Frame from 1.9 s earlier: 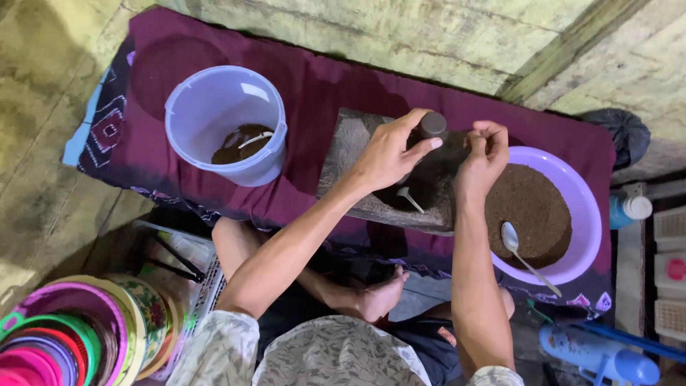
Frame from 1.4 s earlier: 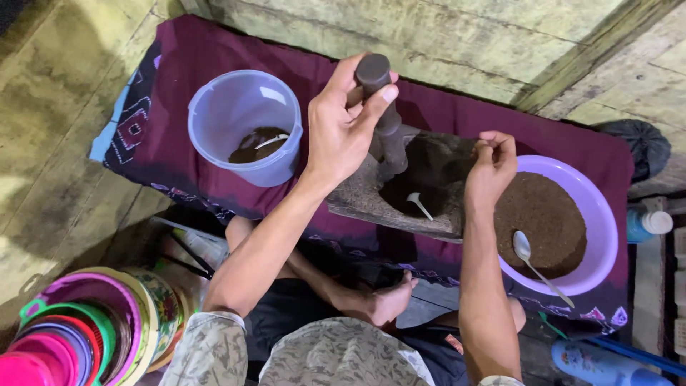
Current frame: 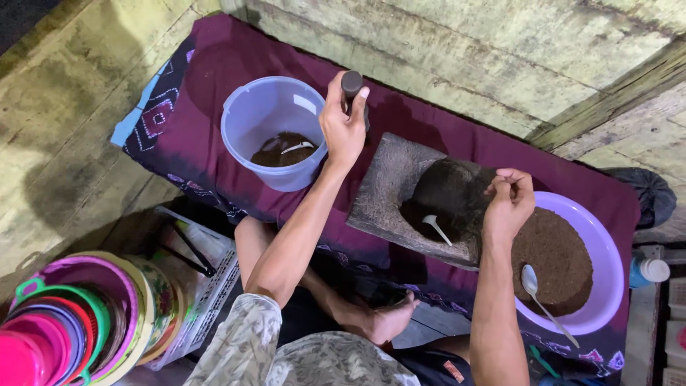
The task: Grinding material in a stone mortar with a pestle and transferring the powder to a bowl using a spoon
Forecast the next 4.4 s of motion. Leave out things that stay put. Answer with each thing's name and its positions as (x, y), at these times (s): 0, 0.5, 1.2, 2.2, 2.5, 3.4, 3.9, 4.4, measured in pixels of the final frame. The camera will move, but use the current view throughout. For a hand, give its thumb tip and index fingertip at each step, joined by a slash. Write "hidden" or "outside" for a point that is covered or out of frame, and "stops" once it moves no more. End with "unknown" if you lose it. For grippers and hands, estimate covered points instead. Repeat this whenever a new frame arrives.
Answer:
dark cylindrical pestle: (355, 101) (351, 123) (338, 169) (347, 164) stops
white plastic spoon: (437, 228) (437, 228) (437, 228) (437, 228) (434, 223) (440, 179) (298, 120) (269, 162)
left hand: (363, 90)/(351, 75) (366, 116)/(357, 99) (325, 208)/(314, 196) (334, 196)/(321, 194) (339, 197)/(323, 199) (373, 181)/(370, 168) (250, 127)/(247, 117) (229, 136)/(228, 123)
right hand: (502, 181)/(500, 176) (498, 180)/(497, 173) (492, 182)/(489, 174) (469, 185)/(463, 180) (437, 227)/(451, 236) (466, 195)/(466, 196) (324, 121)/(325, 118) (272, 151)/(277, 154)

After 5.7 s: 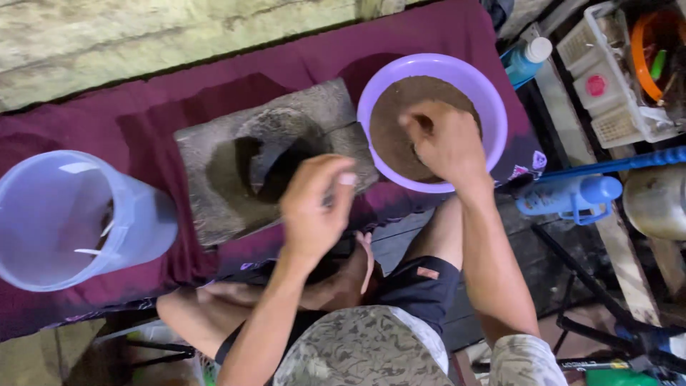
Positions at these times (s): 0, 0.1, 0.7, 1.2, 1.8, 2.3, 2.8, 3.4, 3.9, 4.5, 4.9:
metal spoon: (442, 170) (442, 170) (442, 158) (382, 101) (337, 144) (307, 173) (315, 161) (301, 181) (287, 198) (293, 184) (296, 181)
left hand: (348, 173)/(355, 163) (406, 176)/(411, 160) (421, 193)/(427, 185) (218, 152)/(195, 126) (234, 167)/(196, 131) (240, 174)/(196, 137) (238, 177)/(197, 141) (239, 177)/(200, 143) (236, 175)/(201, 140) (225, 175)/(201, 139) (236, 175)/(204, 139)
right hand: (402, 118)/(403, 116) (447, 137)/(452, 146) (460, 166)/(464, 168) (406, 112)/(405, 107) (316, 173)/(326, 169) (319, 175)/(333, 177) (329, 156)/(339, 163) (315, 181)/(326, 183) (297, 193)/(294, 198) (297, 182)/(296, 182) (297, 198)/(296, 198)

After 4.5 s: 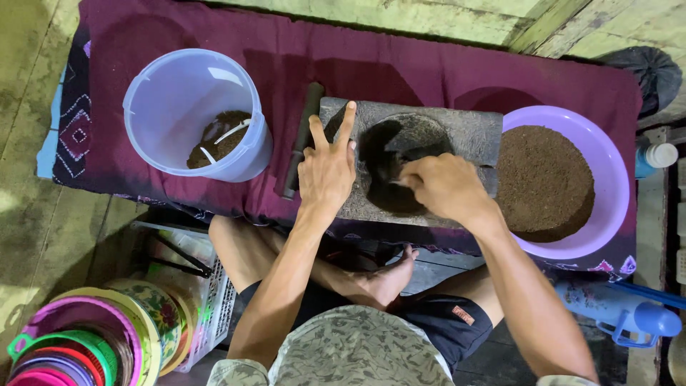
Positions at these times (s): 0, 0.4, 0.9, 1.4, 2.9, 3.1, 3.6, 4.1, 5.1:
metal spoon: (398, 180) (402, 179) (407, 177) (412, 175) (406, 177) (402, 179) (394, 174) (400, 172) (412, 168)
left hand: (351, 145)/(351, 105) (361, 150)/(353, 106) (366, 158)/(351, 108) (362, 156)/(349, 105) (350, 150)/(349, 107) (348, 146)/(350, 105) (345, 151)/(349, 107) (352, 149)/(346, 107) (357, 150)/(349, 106)
right hand: (407, 181)/(401, 180) (399, 196)/(395, 195) (412, 195)/(412, 198) (428, 186)/(428, 187) (415, 183)/(416, 179) (410, 183)/(414, 184) (411, 178)/(404, 180) (397, 173)/(402, 171) (421, 180)/(435, 178)

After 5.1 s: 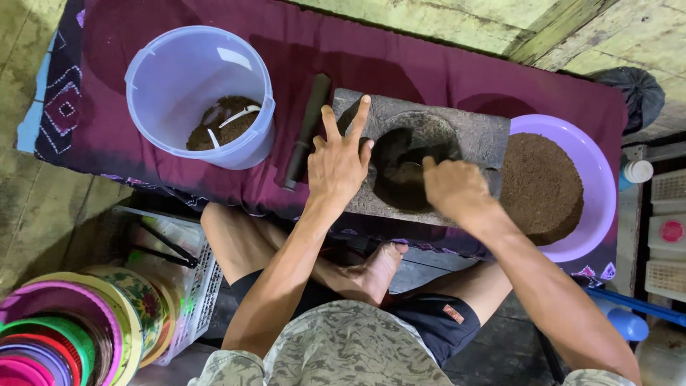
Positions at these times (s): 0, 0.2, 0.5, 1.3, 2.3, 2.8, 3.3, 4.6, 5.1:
metal spoon: (418, 165) (416, 162) (424, 164) (427, 170) (422, 180) (415, 167) (415, 162) (419, 180) (421, 180)
left hand: (369, 143)/(365, 97) (369, 141)/(365, 97) (369, 144)/(364, 98) (370, 145)/(364, 98) (372, 146)/(365, 98) (371, 147)/(365, 99) (373, 150)/(366, 97) (373, 117)/(356, 88) (396, 117)/(402, 110)
right hand: (427, 177)/(439, 177) (434, 171)/(435, 164) (448, 178)/(446, 168) (443, 190)/(442, 176) (439, 191)/(439, 183) (433, 176)/(431, 170) (434, 169)/(433, 162) (435, 178)/(429, 176) (432, 178)/(430, 173)

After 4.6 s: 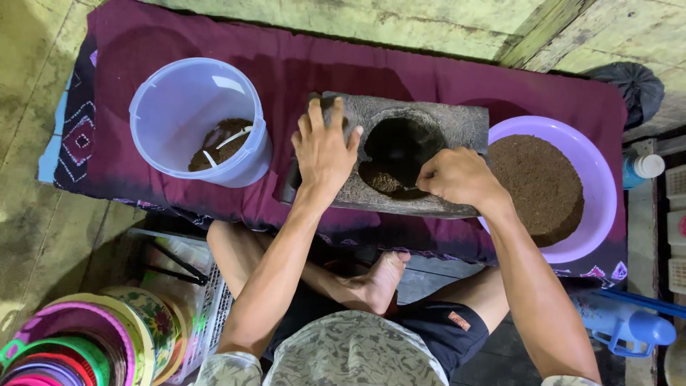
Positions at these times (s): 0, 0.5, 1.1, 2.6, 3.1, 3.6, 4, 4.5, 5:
metal spoon: (408, 188) (409, 187) (416, 181) (601, 197) (521, 210) (529, 204) (531, 208) (513, 131) (396, 171)
left hand: (358, 130)/(341, 103) (376, 129)/(382, 122) (382, 121)/(387, 118) (518, 130)/(544, 130) (506, 153)/(517, 152) (512, 162)/(526, 163) (525, 170)/(532, 158) (429, 126)/(417, 98) (349, 149)/(346, 114)
right hand: (423, 185)/(419, 183) (418, 184)/(417, 179) (426, 175)/(426, 171) (636, 198)/(616, 203) (530, 216)/(531, 211) (541, 224)/(538, 215) (539, 231)/(541, 226) (534, 163)/(527, 143) (404, 173)/(398, 168)

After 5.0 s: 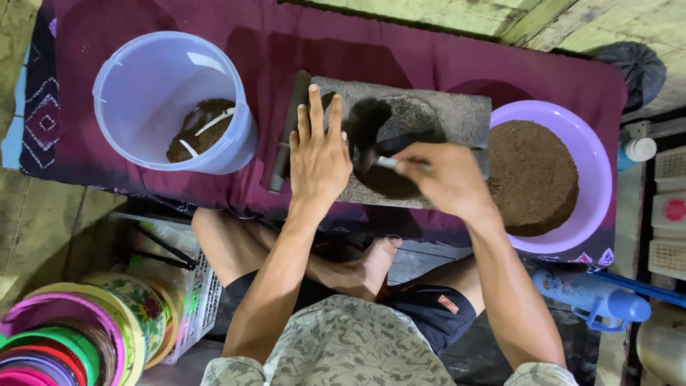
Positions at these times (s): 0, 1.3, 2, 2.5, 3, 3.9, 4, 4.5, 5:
metal spoon: (390, 163) (394, 190) (411, 166) (413, 163) (415, 160) (428, 138) (428, 137) (438, 144) (451, 147)
left hand: (340, 137)/(337, 98) (337, 150)/(333, 110) (340, 150)/(335, 110) (340, 151)/(334, 111) (339, 153)/(334, 111) (342, 142)/(336, 102) (342, 141)/(336, 102) (372, 93)/(381, 88) (383, 88)/(412, 87)
right hand: (398, 165)/(392, 159) (403, 185)/(393, 185) (430, 178)/(428, 174) (437, 172)/(433, 174) (435, 167)/(434, 171) (446, 149)/(443, 149) (445, 149)/(443, 149) (457, 154)/(460, 163) (476, 152)/(476, 162)

